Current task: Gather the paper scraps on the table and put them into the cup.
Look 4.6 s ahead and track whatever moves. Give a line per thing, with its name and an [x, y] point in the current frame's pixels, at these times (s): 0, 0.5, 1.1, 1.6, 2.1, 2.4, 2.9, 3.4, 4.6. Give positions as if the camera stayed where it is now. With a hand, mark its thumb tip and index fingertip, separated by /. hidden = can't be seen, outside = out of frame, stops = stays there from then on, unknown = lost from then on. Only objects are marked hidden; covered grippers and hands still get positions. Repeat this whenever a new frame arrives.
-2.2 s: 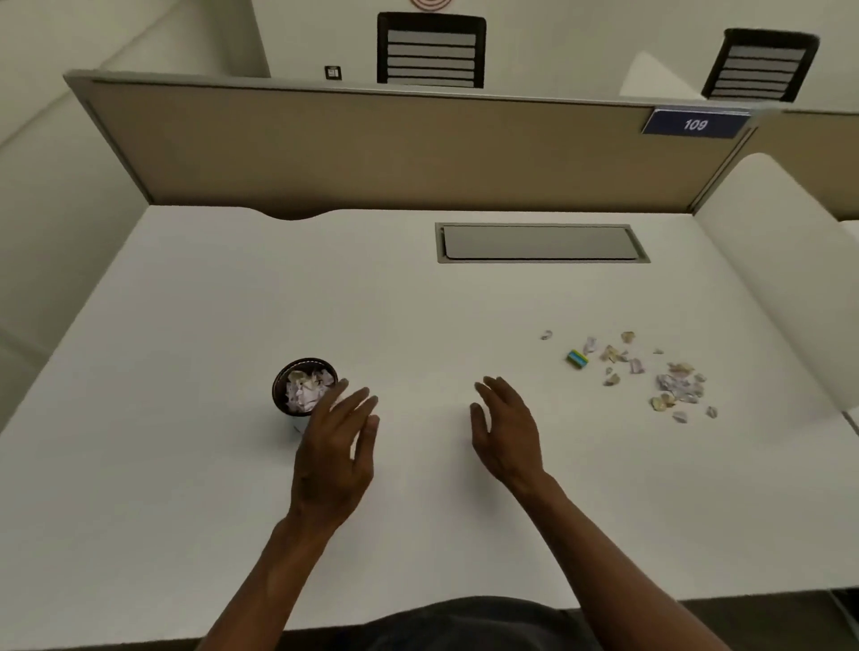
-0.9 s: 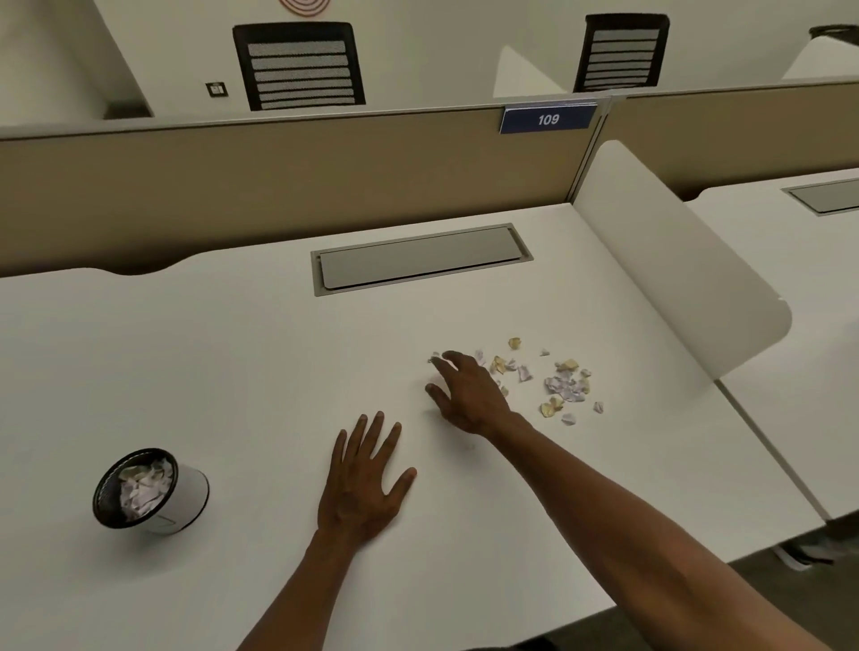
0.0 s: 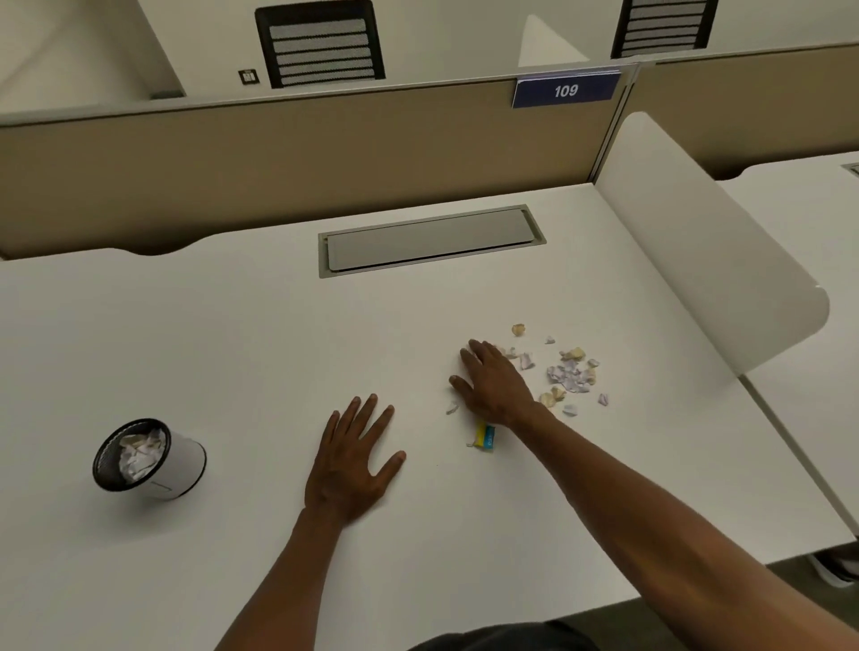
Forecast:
bunch of paper scraps with a blue and yellow piece: [483, 409] [476, 413] [471, 423] [473, 428] [461, 431] [433, 426] [259, 403] [136, 444] [142, 452]
left hand: [398, 452]/[387, 406] [398, 451]/[388, 406] [400, 452]/[391, 406] [474, 454]/[468, 391] [461, 443]/[461, 423] [434, 432]/[428, 413] [246, 414]/[239, 397] [113, 459]/[100, 443] [342, 473]/[338, 434]
right hand: [457, 375]/[468, 347] [494, 368]/[511, 343] [475, 459]/[498, 400] [462, 453]/[486, 409] [463, 450]/[465, 433] [433, 453]/[432, 420] [254, 442]/[247, 404] [130, 456]/[140, 441] [457, 461]/[464, 440]

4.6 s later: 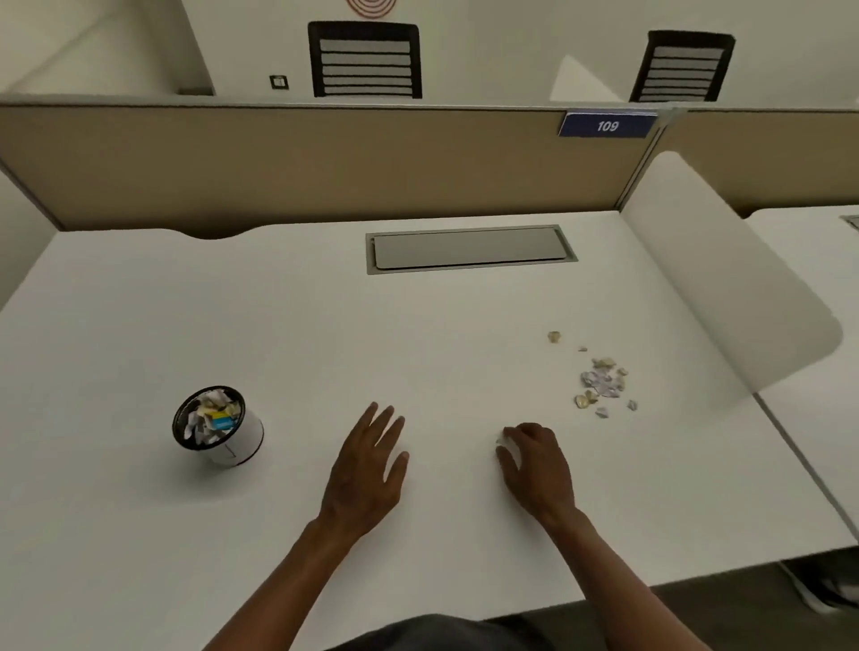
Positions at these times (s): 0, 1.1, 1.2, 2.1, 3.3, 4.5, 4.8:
bunch of crumpled white and lilac paper scraps: [603, 383] [606, 376] [598, 376] [565, 417] [572, 422] [569, 416] [571, 413]
left hand: [403, 451]/[398, 415] [503, 428]/[496, 390] [502, 429]/[495, 392] [572, 360]/[570, 329] [593, 376]/[595, 358] [568, 417]/[572, 400] [567, 414]/[568, 404]
right hand: [503, 449]/[508, 432] [582, 401]/[596, 376] [585, 392]/[598, 368] [595, 424]/[600, 394] [609, 417]/[610, 393] [571, 422]/[571, 404] [571, 415]/[570, 404]

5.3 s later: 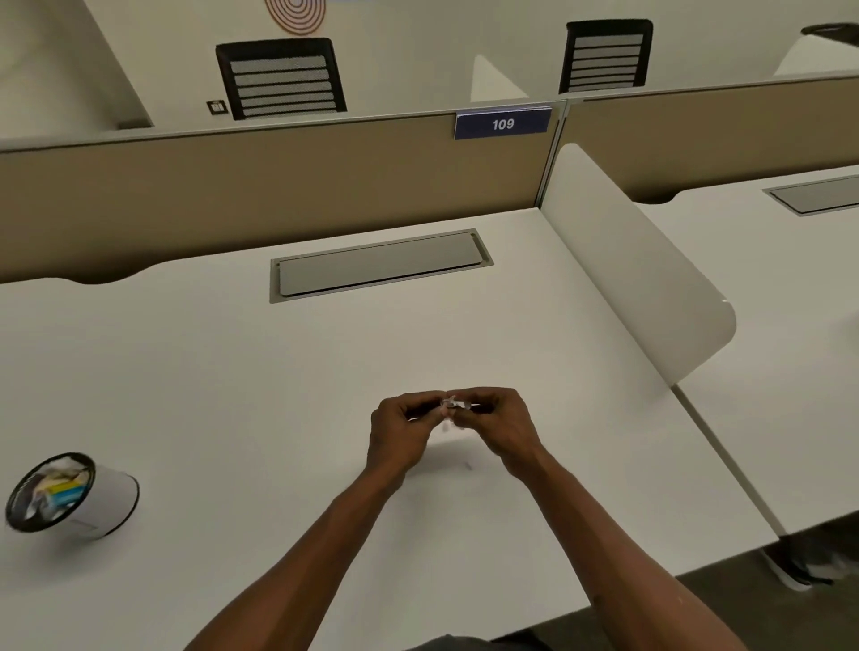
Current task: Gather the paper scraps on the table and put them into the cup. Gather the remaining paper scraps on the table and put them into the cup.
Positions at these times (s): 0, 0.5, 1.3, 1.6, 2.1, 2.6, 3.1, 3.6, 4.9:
bunch of crumpled white and lilac paper scraps: [452, 405] [330, 397] [39, 458] [49, 488] stops
small bunch of tan and white paper scraps: [467, 415] [467, 415] [467, 415] [467, 415] [467, 415] [467, 415] [467, 415] [443, 427] [402, 426]
left hand: [448, 407]/[446, 393] [318, 405]/[315, 389] [17, 478]/[3, 468] outside [53, 519]/[46, 481] [272, 483]/[266, 441] [375, 471]/[370, 431] [432, 457]/[428, 425] [400, 428]/[398, 417]
right hand: [445, 411]/[447, 398] [316, 409]/[317, 396] [11, 473]/[23, 456] [58, 481]/[25, 463] [77, 497]/[41, 469] [370, 450]/[387, 418] [418, 481]/[472, 454] [457, 420]/[468, 390] [398, 431]/[398, 419]

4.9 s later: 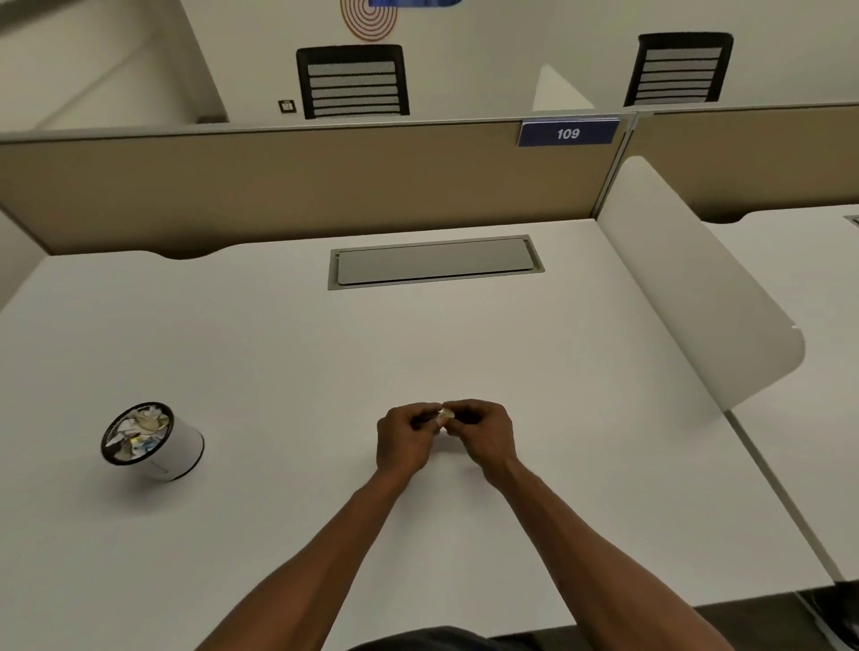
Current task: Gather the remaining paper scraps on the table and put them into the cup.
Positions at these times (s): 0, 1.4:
small bunch of tan and white paper scraps: [444, 417] [142, 430]
left hand: [444, 417]/[443, 407] [134, 446]/[133, 415]
right hand: [442, 420]/[443, 409] [156, 434]/[139, 411]

